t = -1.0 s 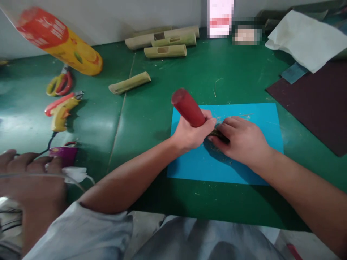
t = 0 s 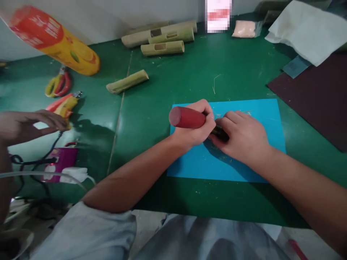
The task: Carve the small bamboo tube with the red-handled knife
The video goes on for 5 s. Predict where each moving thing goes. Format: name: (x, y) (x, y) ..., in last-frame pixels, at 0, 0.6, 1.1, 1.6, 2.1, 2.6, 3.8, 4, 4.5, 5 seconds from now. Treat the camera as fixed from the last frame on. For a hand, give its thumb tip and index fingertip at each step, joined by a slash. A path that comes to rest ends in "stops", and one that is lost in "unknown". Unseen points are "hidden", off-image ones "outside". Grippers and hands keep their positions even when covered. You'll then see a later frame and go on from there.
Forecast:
red-handled carving knife: (194, 120) (188, 110) (188, 111) (191, 113) (185, 109) (195, 112) (192, 110) (195, 114) (192, 111) (187, 114)
left hand: (211, 115)/(209, 123) (212, 114)/(203, 126) (212, 108)/(204, 122) (215, 110)/(206, 123) (213, 110)/(202, 125) (215, 112)/(205, 123) (215, 111)/(205, 124) (217, 114)/(205, 125) (214, 112)/(206, 125) (213, 114)/(204, 127)

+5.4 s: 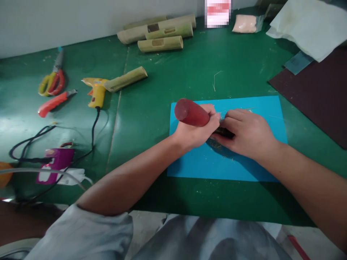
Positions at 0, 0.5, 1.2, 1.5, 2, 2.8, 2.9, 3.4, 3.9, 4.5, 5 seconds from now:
red-handled carving knife: (197, 116) (194, 109) (194, 108) (197, 119) (193, 110) (194, 108) (199, 108) (197, 108) (192, 110) (198, 117) (186, 98)
small bamboo tube: (223, 132) (223, 132) (224, 131) (226, 131) (224, 130) (223, 131) (224, 131) (223, 132) (222, 131) (223, 133) (215, 129)
left hand: (220, 115)/(207, 125) (215, 109)/(207, 123) (216, 111)/(207, 124) (220, 116)/(207, 128) (219, 109)/(209, 123) (218, 107)/(209, 122) (221, 109)/(209, 122) (219, 108)/(209, 121) (219, 108)/(209, 123) (223, 113)/(210, 125) (209, 111)/(202, 122)

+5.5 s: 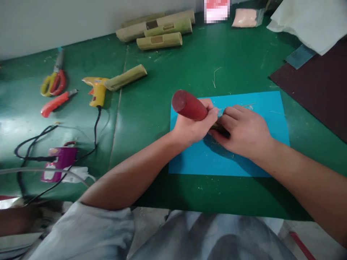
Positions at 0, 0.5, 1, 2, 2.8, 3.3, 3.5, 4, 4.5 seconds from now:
red-handled carving knife: (195, 109) (192, 106) (186, 107) (192, 108) (187, 106) (192, 110) (188, 107) (196, 122) (195, 119)
left hand: (217, 111)/(205, 121) (214, 106)/(205, 119) (214, 107)/(202, 120) (216, 106)/(207, 119) (214, 111)/(203, 123) (218, 119)/(205, 128) (214, 107)/(204, 121) (221, 112)/(211, 126) (218, 113)/(210, 125)

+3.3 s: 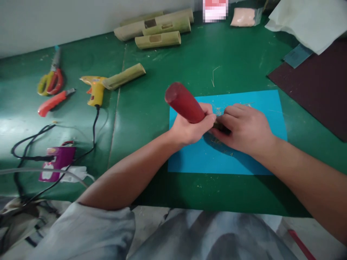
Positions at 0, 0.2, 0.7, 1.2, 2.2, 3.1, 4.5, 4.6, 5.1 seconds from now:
red-handled carving knife: (191, 108) (187, 106) (195, 121) (194, 118) (184, 110) (190, 110) (195, 107) (196, 108) (193, 104)
left hand: (217, 118)/(204, 127) (212, 106)/(202, 119) (220, 111)/(209, 124) (216, 112)/(208, 124) (211, 109)/(202, 123) (215, 106)/(205, 120) (218, 108)/(207, 120) (219, 109)/(208, 120) (215, 108)/(207, 119)

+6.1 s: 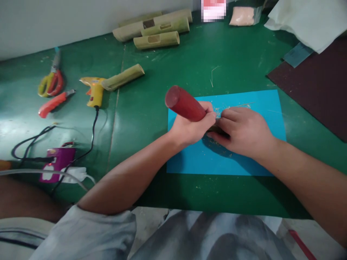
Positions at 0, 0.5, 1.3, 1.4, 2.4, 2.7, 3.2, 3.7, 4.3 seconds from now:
red-handled carving knife: (191, 109) (192, 105) (182, 104) (187, 104) (191, 102) (195, 103) (188, 100) (193, 102) (198, 101)
left hand: (214, 117)/(203, 125) (211, 116)/(201, 125) (210, 114)/(200, 125) (210, 107)/(203, 120) (212, 107)/(206, 119) (215, 107)/(208, 118) (209, 106)/(202, 118) (213, 112)/(205, 121) (216, 109)/(208, 117)

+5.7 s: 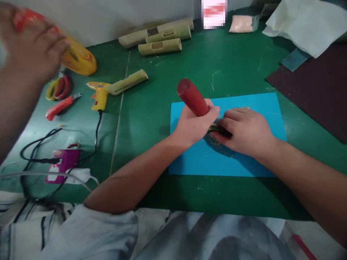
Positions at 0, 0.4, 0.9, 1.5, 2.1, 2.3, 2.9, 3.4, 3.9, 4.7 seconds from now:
red-handled carving knife: (197, 103) (198, 106) (200, 102) (190, 100) (193, 108) (191, 105) (195, 109) (201, 118) (193, 107) (194, 103)
left hand: (214, 108)/(207, 118) (215, 113)/(207, 120) (215, 109)/(209, 117) (212, 108)/(205, 119) (216, 107)/(207, 120) (216, 107)/(207, 119) (219, 108)/(207, 121) (219, 114)/(209, 125) (214, 106)/(206, 120) (216, 105)/(207, 117)
right hand: (213, 130)/(220, 129) (212, 130)/(219, 130) (213, 130)/(220, 129) (212, 130)/(220, 129) (213, 129)/(215, 123) (213, 130)/(215, 124) (215, 128)/(217, 127) stops

